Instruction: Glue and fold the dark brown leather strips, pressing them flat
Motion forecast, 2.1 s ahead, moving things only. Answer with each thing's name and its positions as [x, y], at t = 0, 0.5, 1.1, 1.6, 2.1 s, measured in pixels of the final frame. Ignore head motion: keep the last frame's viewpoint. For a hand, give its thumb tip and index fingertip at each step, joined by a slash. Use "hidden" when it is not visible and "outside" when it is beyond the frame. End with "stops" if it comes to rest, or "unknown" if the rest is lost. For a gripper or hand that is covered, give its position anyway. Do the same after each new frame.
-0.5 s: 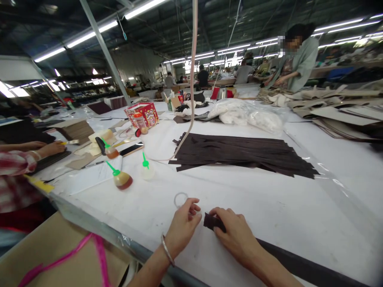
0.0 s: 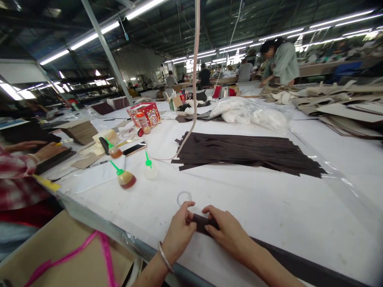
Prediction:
long dark brown leather strip: [281, 258] [272, 253] [258, 245] [260, 248] [264, 252]
left hand: [193, 226]/[197, 205] [195, 233]/[204, 229] [176, 209]/[184, 207] [176, 209]/[185, 211] [186, 217]/[192, 226]
right hand: [213, 227]/[203, 215] [209, 222]/[200, 215] [204, 206]/[195, 195] [203, 209]/[195, 195] [196, 224]/[192, 232]

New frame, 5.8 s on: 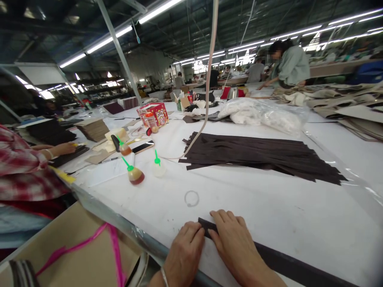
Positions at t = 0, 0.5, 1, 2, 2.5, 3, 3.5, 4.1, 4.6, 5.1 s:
long dark brown leather strip: [287, 266] [272, 257] [275, 256] [279, 256] [279, 255] [279, 255] [275, 253] [273, 251] [291, 260] [304, 264]
left hand: [202, 240]/[208, 234] [201, 243]/[206, 230] [200, 242]/[205, 228] [197, 240]/[204, 229] [197, 240]/[204, 229] [197, 237]/[203, 226] [193, 235]/[199, 225] [191, 236]/[199, 225] [198, 220]/[203, 217] [201, 225]/[212, 224]
right hand: [217, 228]/[210, 221] [215, 226]/[208, 223] [212, 225]/[205, 224] [215, 224]/[207, 223] [212, 223]/[202, 225] [210, 231]/[203, 228] [211, 229]/[200, 224] [210, 230]/[199, 225] [214, 224]/[208, 222] [218, 226]/[218, 231]

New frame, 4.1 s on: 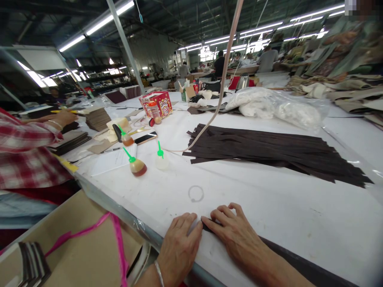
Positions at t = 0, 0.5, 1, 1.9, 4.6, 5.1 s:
long dark brown leather strip: [288, 259] [310, 271] [323, 275] outside outside outside
left hand: [195, 233]/[204, 223] [203, 218]/[209, 215] [206, 223]/[218, 223] [207, 230]/[224, 222] [234, 253]/[234, 235] unknown
right hand: [216, 228]/[204, 223] [220, 223]/[214, 219] [224, 225]/[225, 230] [241, 233]/[242, 236] unknown

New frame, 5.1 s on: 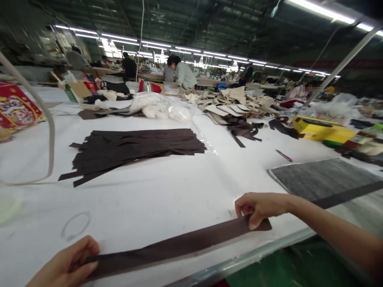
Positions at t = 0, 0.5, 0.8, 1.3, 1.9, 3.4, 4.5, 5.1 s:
long dark brown leather strip: [194, 241] [176, 249] [177, 236] [175, 235] [173, 238] [180, 233] [177, 237] [174, 235]
right hand: [249, 230]/[240, 221] [177, 226]/[171, 217] [130, 254]/[119, 255] [134, 250]/[123, 247] [125, 252]/[125, 253] [149, 240]/[141, 229] [132, 249]/[123, 247] [116, 260]/[108, 255]

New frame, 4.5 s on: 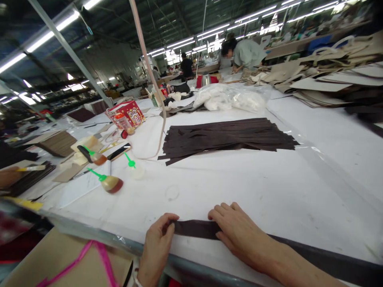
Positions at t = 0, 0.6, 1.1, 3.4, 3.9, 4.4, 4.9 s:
long dark brown leather strip: [272, 244] [266, 240] [295, 250] [334, 263] [299, 246] [286, 241] [284, 239]
left hand: [175, 222]/[179, 218] [183, 205]/[175, 201] [188, 200]/[186, 200] [217, 222]/[210, 210] [208, 223]/[205, 209] [204, 218]/[214, 210] [200, 221]/[211, 213]
right hand: [219, 230]/[211, 224] [208, 232]/[201, 225] [228, 241]/[214, 224] unknown

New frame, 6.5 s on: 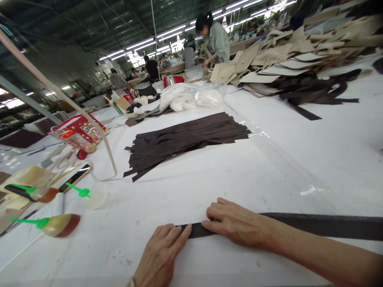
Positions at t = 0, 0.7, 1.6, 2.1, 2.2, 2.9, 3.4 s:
long dark brown leather strip: [263, 223] [275, 225] [297, 223] [302, 226] [297, 223] [280, 222] [289, 223]
left hand: [177, 242]/[192, 226] [182, 241]/[200, 227] [200, 232]/[224, 219] [240, 231]/[256, 221] [240, 232]/[256, 220] [234, 230]/[261, 219] [249, 227]/[272, 215]
right hand: [212, 228]/[212, 230] [230, 224]/[233, 229] [262, 222]/[263, 227] [272, 223]/[278, 229] [272, 222]/[278, 228] [299, 222]/[306, 227] [319, 224]/[321, 228]

